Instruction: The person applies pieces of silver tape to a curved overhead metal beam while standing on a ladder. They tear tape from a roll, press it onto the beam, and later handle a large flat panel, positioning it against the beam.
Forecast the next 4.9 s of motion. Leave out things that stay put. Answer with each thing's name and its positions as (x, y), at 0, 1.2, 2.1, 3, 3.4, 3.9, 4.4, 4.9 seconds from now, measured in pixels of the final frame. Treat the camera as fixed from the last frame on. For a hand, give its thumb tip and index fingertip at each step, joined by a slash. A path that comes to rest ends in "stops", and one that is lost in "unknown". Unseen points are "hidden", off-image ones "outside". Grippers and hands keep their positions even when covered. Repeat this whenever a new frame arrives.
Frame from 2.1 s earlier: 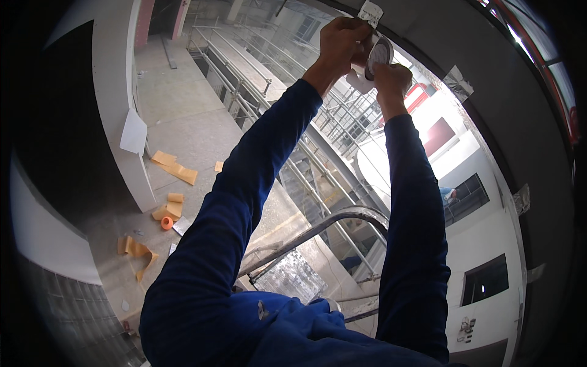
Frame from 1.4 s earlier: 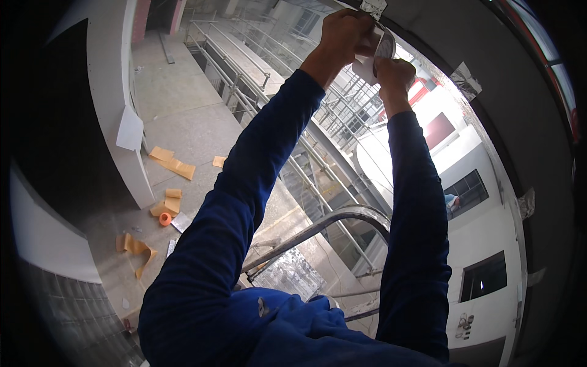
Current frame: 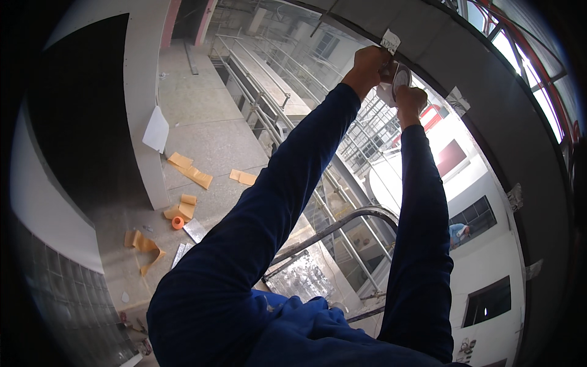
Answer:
roll of silver foil tape: (395, 82) (399, 106) (428, 157) (445, 325) (440, 343) (415, 350) (394, 356) (387, 356)
left hand: (394, 64)/(394, 58) (400, 90)/(379, 75) (361, 42)/(362, 39) (458, 319)/(474, 310) (449, 338)/(452, 334) (426, 347)/(428, 343) (409, 351)/(408, 348) (396, 354)/(395, 351)
right hand: (401, 88)/(402, 92) (408, 114)/(408, 118) (439, 171)/(438, 176) (448, 331)/(448, 330) (435, 346)/(441, 342) (414, 349)/(415, 346) (404, 359)/(402, 357) (394, 358)/(397, 355)

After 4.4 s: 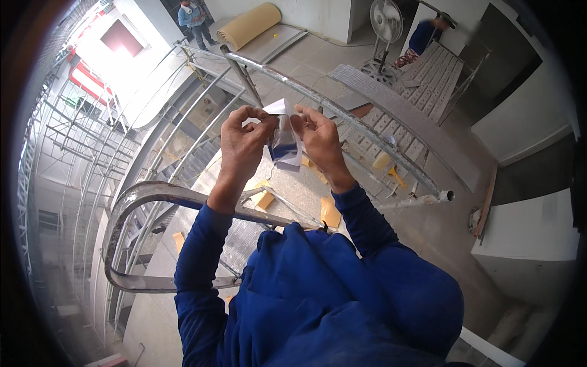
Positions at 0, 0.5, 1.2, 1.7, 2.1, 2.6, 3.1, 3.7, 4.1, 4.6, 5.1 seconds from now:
roll of silver foil tape: (285, 136) (286, 145) (285, 154) (283, 155) (288, 148) (291, 149) (294, 149) (349, 165) (370, 181) (374, 182) (368, 176)
small scrap of silver tape: hidden hidden hidden hidden (259, 142) (252, 131) (263, 142) (320, 132) (357, 122) stops
left hand: (273, 120)/(270, 119) (283, 133)/(278, 133) (273, 140)/(272, 140) (271, 139)/(273, 142) (255, 134)/(259, 138) (258, 141)/(259, 139) (260, 138)/(263, 136) (318, 131)/(319, 135) (354, 127)/(355, 127) (353, 126)/(356, 124) (355, 123)/(350, 118)
right hand: (292, 116)/(293, 109) (289, 136)/(288, 125) (283, 142)/(280, 140) (280, 138)/(279, 139) (296, 130)/(295, 131) (301, 131)/(299, 131) (303, 131)/(302, 132) (361, 152)/(358, 153) (383, 171)/(379, 172) (387, 174)/(384, 174) (379, 169)/(376, 171)

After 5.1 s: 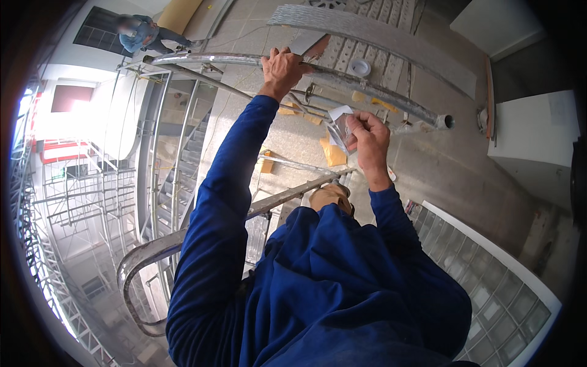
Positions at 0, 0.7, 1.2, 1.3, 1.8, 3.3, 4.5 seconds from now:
roll of silver foil tape: (341, 128) (330, 125) (294, 131) (289, 134) (278, 143) (268, 161) (254, 166)
left hand: (308, 68)/(301, 65) (284, 70)/(285, 75) (242, 104)/(250, 120) (239, 113)/(247, 126) (223, 150)/(227, 149) (214, 167)/(217, 164) (246, 155)/(246, 146)
right hand: (351, 116)/(349, 118) (338, 110)/(336, 112) (299, 113)/(299, 113) (295, 115)/(295, 115) (281, 127)/(282, 124) (267, 141)/(268, 140) (251, 157)/(254, 138)

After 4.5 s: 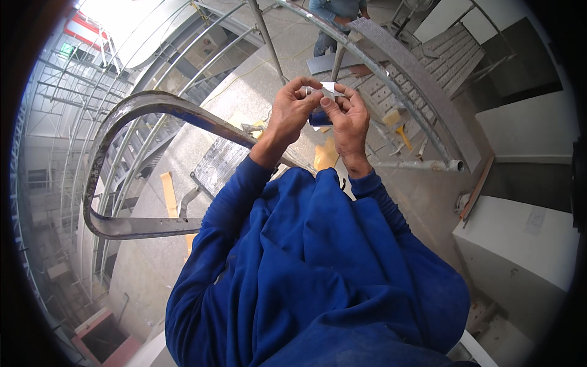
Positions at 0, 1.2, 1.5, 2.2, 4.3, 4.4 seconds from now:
left hand: (323, 93)/(323, 88) (314, 98)/(313, 95) (316, 100)/(315, 96) (315, 109)/(315, 104) (311, 94)/(315, 85) (311, 93)/(315, 86)
right hand: (327, 97)/(333, 87) (329, 99)/(323, 89) (331, 96)/(325, 88) (338, 91)/(331, 82) (330, 85)/(319, 85) (330, 86)/(319, 85)

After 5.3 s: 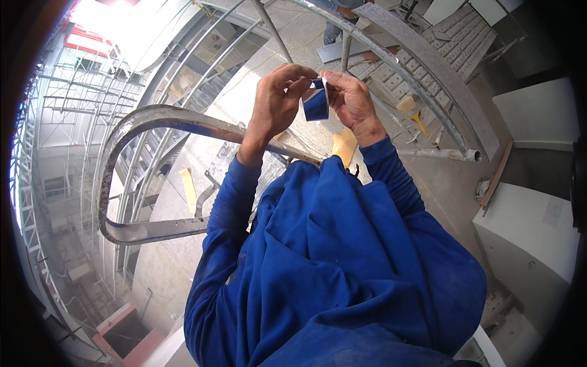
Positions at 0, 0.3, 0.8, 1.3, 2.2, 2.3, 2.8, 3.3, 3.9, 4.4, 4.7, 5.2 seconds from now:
roll of silver foil tape: (316, 100) (313, 102) (314, 103) (315, 101) (319, 92) (320, 92) (325, 91) (320, 83) (317, 84) stops
left hand: (306, 81)/(313, 76) (307, 79)/(310, 74) (311, 78)/(309, 79) (309, 75)/(309, 77) (297, 70)/(296, 71) (301, 70)/(299, 72) (302, 74)/(301, 73) (314, 76)/(309, 74) (311, 80)/(308, 77) (310, 82)/(305, 83) stops
right hand: (330, 72)/(321, 74) (328, 73)/(318, 77) (318, 96)/(314, 78) (317, 94)/(314, 75) (317, 92)/(316, 72) (319, 91)/(319, 71) (328, 87)/(326, 69) (318, 82)/(324, 62) (320, 81)/(317, 64) (321, 71)/(315, 67) stops

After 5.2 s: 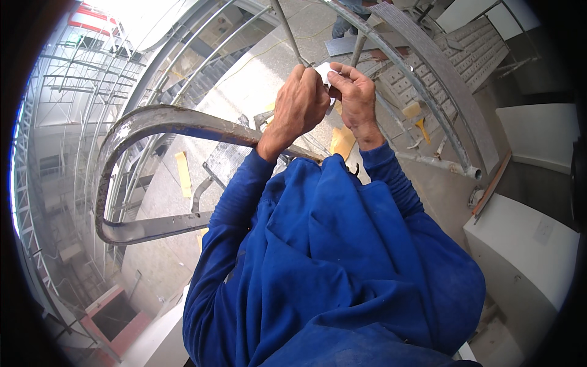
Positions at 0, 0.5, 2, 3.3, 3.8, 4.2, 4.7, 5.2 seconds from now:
right hand: (331, 73)/(330, 66) (338, 69)/(338, 60) (320, 89)/(325, 61) (327, 88)/(331, 64) (324, 93)/(330, 67) (325, 91)/(329, 67) stops

